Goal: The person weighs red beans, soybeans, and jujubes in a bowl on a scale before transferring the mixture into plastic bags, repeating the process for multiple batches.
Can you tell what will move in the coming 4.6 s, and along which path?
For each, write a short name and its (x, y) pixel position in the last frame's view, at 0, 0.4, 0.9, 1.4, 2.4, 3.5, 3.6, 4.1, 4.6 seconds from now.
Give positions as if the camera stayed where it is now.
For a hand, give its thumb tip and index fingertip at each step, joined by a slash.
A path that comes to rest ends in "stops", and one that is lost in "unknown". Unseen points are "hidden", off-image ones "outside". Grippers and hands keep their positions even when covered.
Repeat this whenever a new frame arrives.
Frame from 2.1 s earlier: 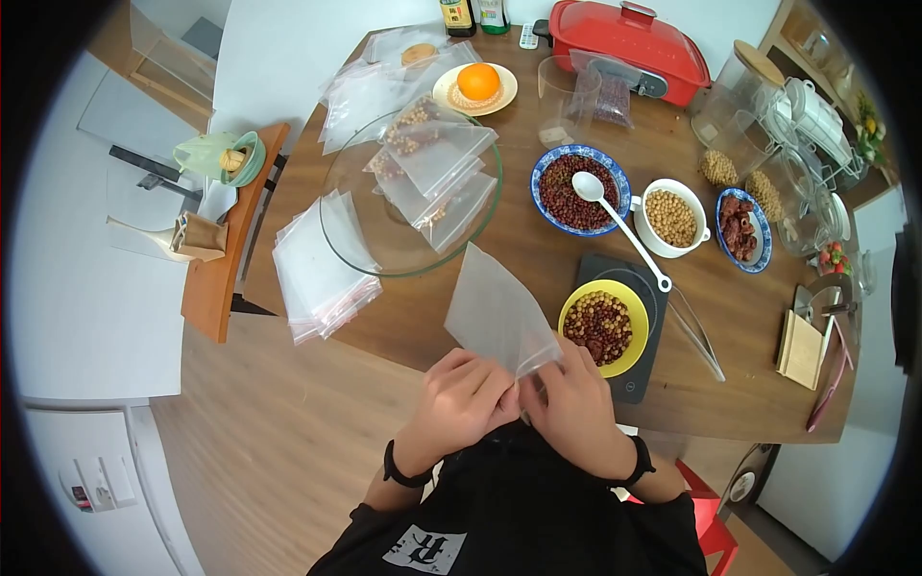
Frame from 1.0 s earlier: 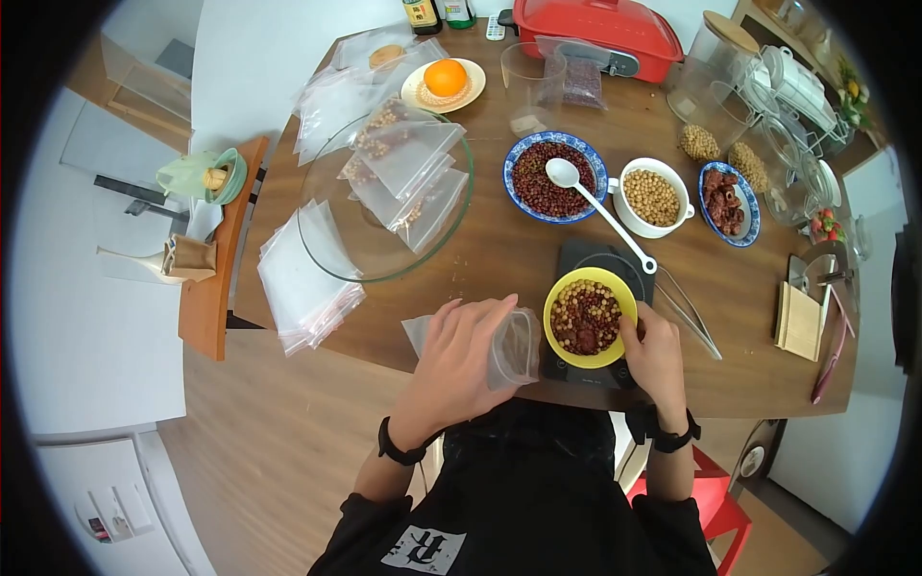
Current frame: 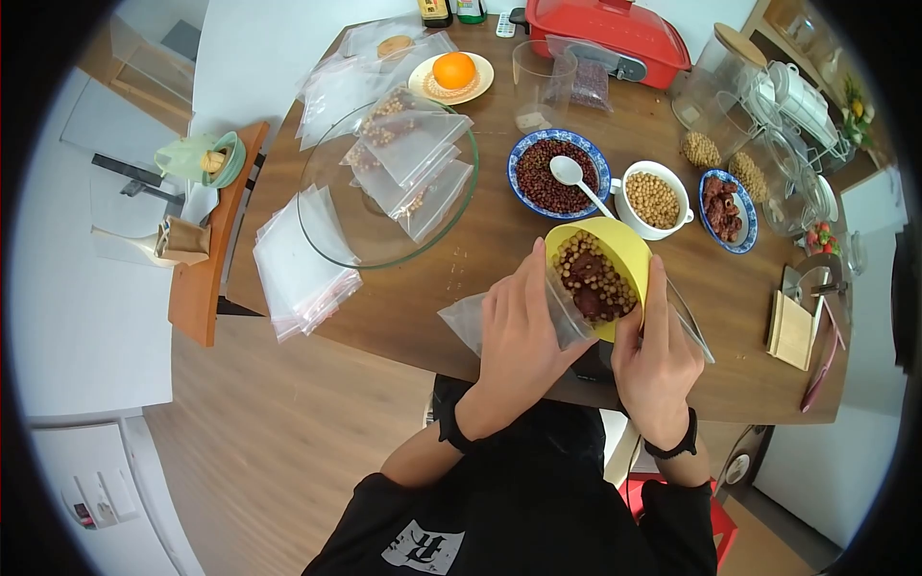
yellow bowl: (598, 276) (594, 263) (587, 258) (633, 288) (607, 308) stops
clear zip bag: (511, 317) (531, 305) (540, 302) (528, 294) (475, 353) (487, 363) (483, 373) (488, 392) (495, 395)
left hand: (584, 335)/(536, 243) (592, 323)/(527, 238) (597, 317)/(520, 235) (564, 335)/(511, 251) (445, 336)/(437, 328) (457, 357)/(455, 360) (468, 365)/(460, 365) (481, 363)/(486, 365) (453, 370)/(468, 382)
right hand: (639, 311)/(662, 250) (642, 314)/(658, 258) (637, 304)/(656, 250) (667, 307)/(667, 281) (527, 378)/(540, 369) (511, 385)/(524, 383) (517, 393)/(534, 387) (511, 395)/(526, 388) (528, 413)/(541, 409)

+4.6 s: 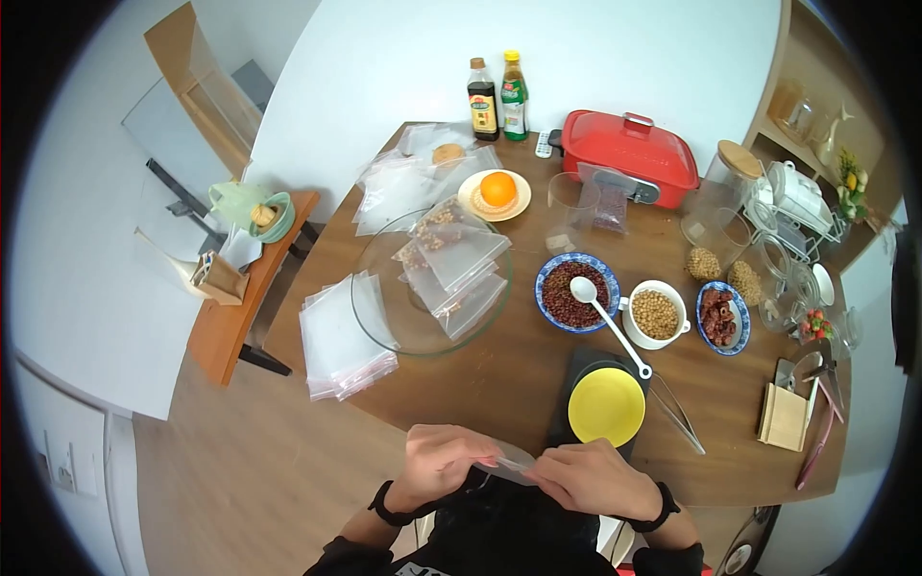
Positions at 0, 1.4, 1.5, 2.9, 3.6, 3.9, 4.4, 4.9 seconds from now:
yellow bowl: (606, 408) (606, 408) (606, 408) (605, 408) (569, 375) (575, 353) (591, 356) (599, 365)
long white plastic spoon: (611, 324) (611, 324) (611, 324) (621, 301) (614, 311) (626, 328) (688, 329) (671, 335)
clear zip bag: (509, 462) (406, 293) stops
left hand: (477, 441)/(489, 450) (424, 325)/(416, 278) (425, 325)/(416, 278) (582, 416)/(569, 391) (544, 391)/(536, 363) (552, 367)/(544, 346) (563, 371)/(557, 340) (572, 380)/(568, 346)
right hand: (532, 481)/(543, 478) (614, 449)/(620, 458) (636, 430)/(641, 438) (643, 314)/(649, 313) (642, 319)/(634, 331) (663, 344)/(655, 356) (720, 355)/(716, 349) (689, 345)/(684, 357)

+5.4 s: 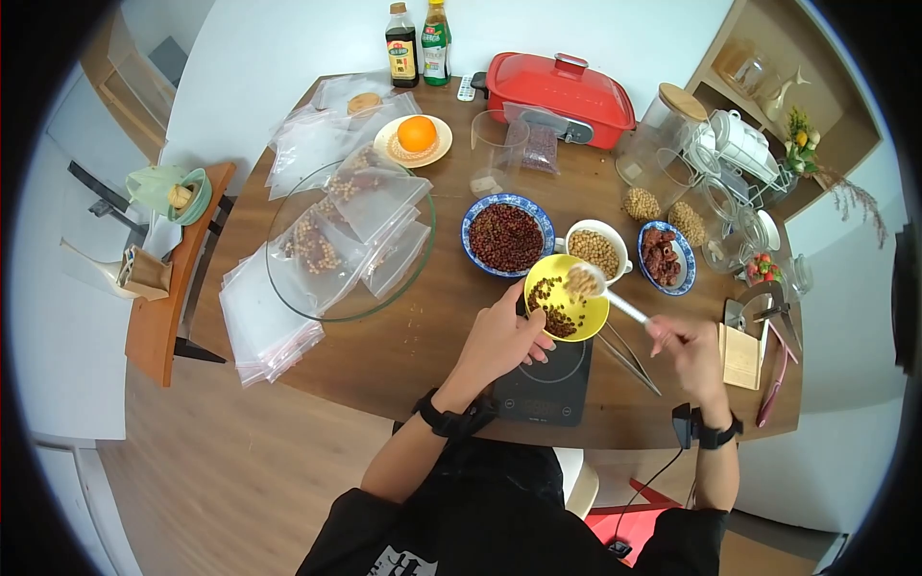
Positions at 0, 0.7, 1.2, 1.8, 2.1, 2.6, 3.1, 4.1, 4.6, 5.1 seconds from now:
yellow bowl: (566, 297) (542, 309) (557, 301) (553, 304) (547, 302) (557, 298) (529, 304) (519, 306) (543, 317) (554, 334)
long white plastic spoon: (622, 304) (609, 277) (637, 287) (627, 274) (615, 275) (606, 311) (576, 255) (577, 287) (609, 332) (697, 290)
left hand: (542, 312)/(530, 284) (519, 327)/(509, 292) (533, 319)/(523, 285) (529, 320)/(520, 289) (524, 318)/(513, 288) (535, 315)/(524, 286) (507, 322)/(499, 292) (497, 327)/(487, 299) (514, 336)/(506, 304) (517, 350)/(515, 317)
right hand: (653, 326)/(647, 326) (633, 289)/(629, 292) (663, 300)/(654, 311) (647, 285)/(647, 286) (637, 289)/(632, 297) (641, 334)/(642, 327) (615, 279)/(613, 277) (615, 303)/(607, 312) (637, 354)/(633, 347) (712, 314)/(710, 315)

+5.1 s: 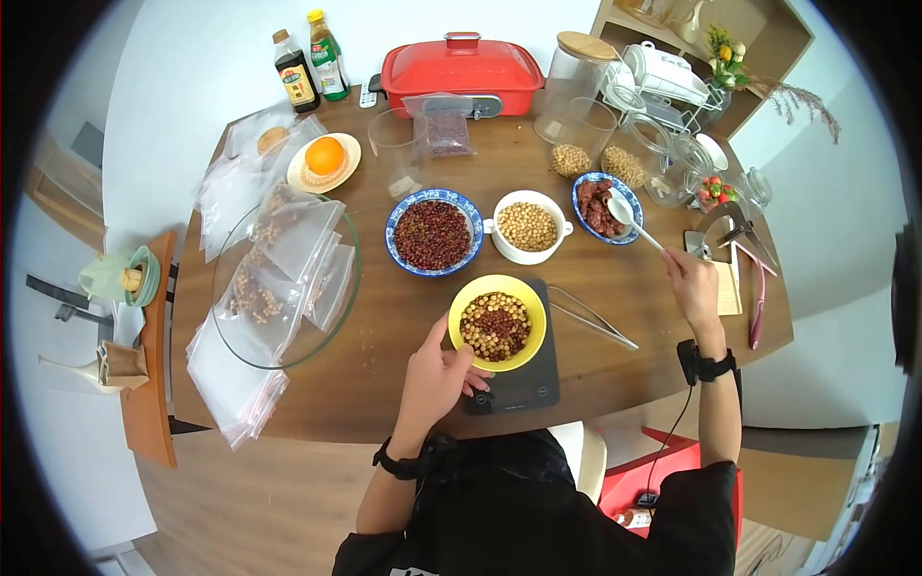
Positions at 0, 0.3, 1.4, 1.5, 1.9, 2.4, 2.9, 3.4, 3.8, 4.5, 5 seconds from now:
yellow bowl: (497, 323) (490, 325) (488, 325) (488, 326) (493, 325) (518, 322) (507, 325) stops
long white plastic spoon: (644, 235) (630, 238) (627, 248) (625, 246) (641, 242) (585, 315) (618, 232) (637, 246) (622, 230) (618, 235) (619, 238)
left hand: (468, 347)/(459, 313) (462, 350)/(451, 317) (459, 350)/(448, 317) (460, 350)/(449, 317) (465, 347)/(453, 315) (493, 343)/(479, 309) (481, 347)/(467, 316) stops
right hand: (669, 253)/(668, 255) (649, 255)/(651, 255) (642, 259)/(639, 263) (642, 260)/(637, 264) (663, 262)/(653, 270) (633, 338)/(623, 328) (636, 248)/(639, 249) (659, 262)/(662, 263) (649, 247)/(646, 245) (643, 260)/(634, 249) (638, 259)/(637, 254)

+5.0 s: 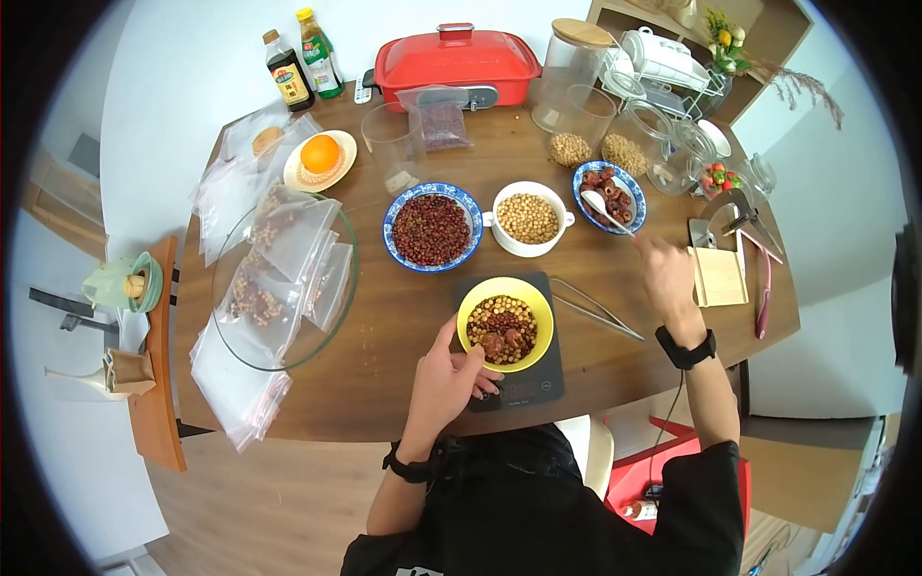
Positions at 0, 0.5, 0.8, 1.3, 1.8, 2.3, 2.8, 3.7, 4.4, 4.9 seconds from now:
yellow bowl: (504, 324) (504, 324) (505, 323) (507, 322) (506, 321) (590, 280) (594, 259) (514, 333) stops
long white plastic spoon: (622, 228) (623, 230) (624, 230) (619, 234) (624, 231) (629, 229) (648, 247) (618, 212) (615, 211) (608, 222)
clear zip bag: hidden hidden hidden hidden hidden hidden hidden hidden (224, 374) (183, 407)
right hand: (642, 249)/(641, 244) (644, 243)/(644, 243) (643, 244)/(640, 253) (637, 246)/(636, 245) (640, 248)/(634, 258) (648, 243)/(644, 250) (673, 259)/(670, 257) (639, 225)/(646, 225) (644, 229)/(654, 219) (657, 249)/(671, 232)

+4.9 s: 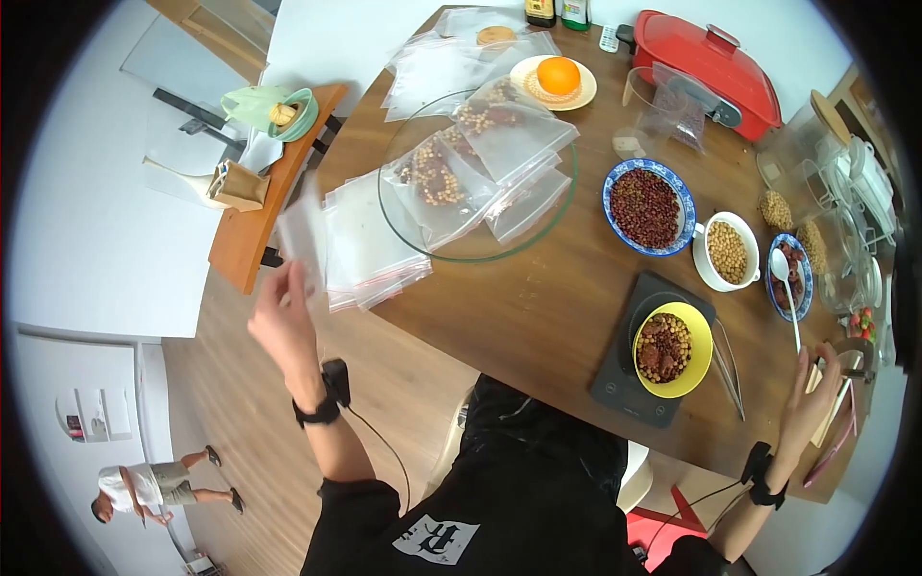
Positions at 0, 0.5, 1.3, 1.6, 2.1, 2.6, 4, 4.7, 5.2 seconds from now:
yellow bowl: (673, 348) (673, 348) (673, 348) (673, 348) (673, 348) (673, 348) (679, 343) (688, 321) (687, 312)
clear zip bag: (303, 245) (599, 315) (607, 347) (590, 348) (601, 354) (591, 350) (583, 349) (613, 339) (626, 334)
left hand: (305, 264)/(302, 266) (613, 399)/(591, 395) (602, 414)/(583, 405) (616, 415)/(601, 403) (567, 375)/(555, 382) (571, 423)/(564, 428) (608, 378)/(638, 299) (650, 365)/(636, 264) (657, 358)/(623, 256)
right hand: (809, 355)/(824, 348) (623, 413)/(628, 387) (643, 405)/(638, 402) (617, 415)/(620, 406) (645, 399)/(655, 402) (591, 412)/(629, 358) (709, 361)/(727, 325) (704, 359)/(732, 310) (706, 353)/(720, 310)

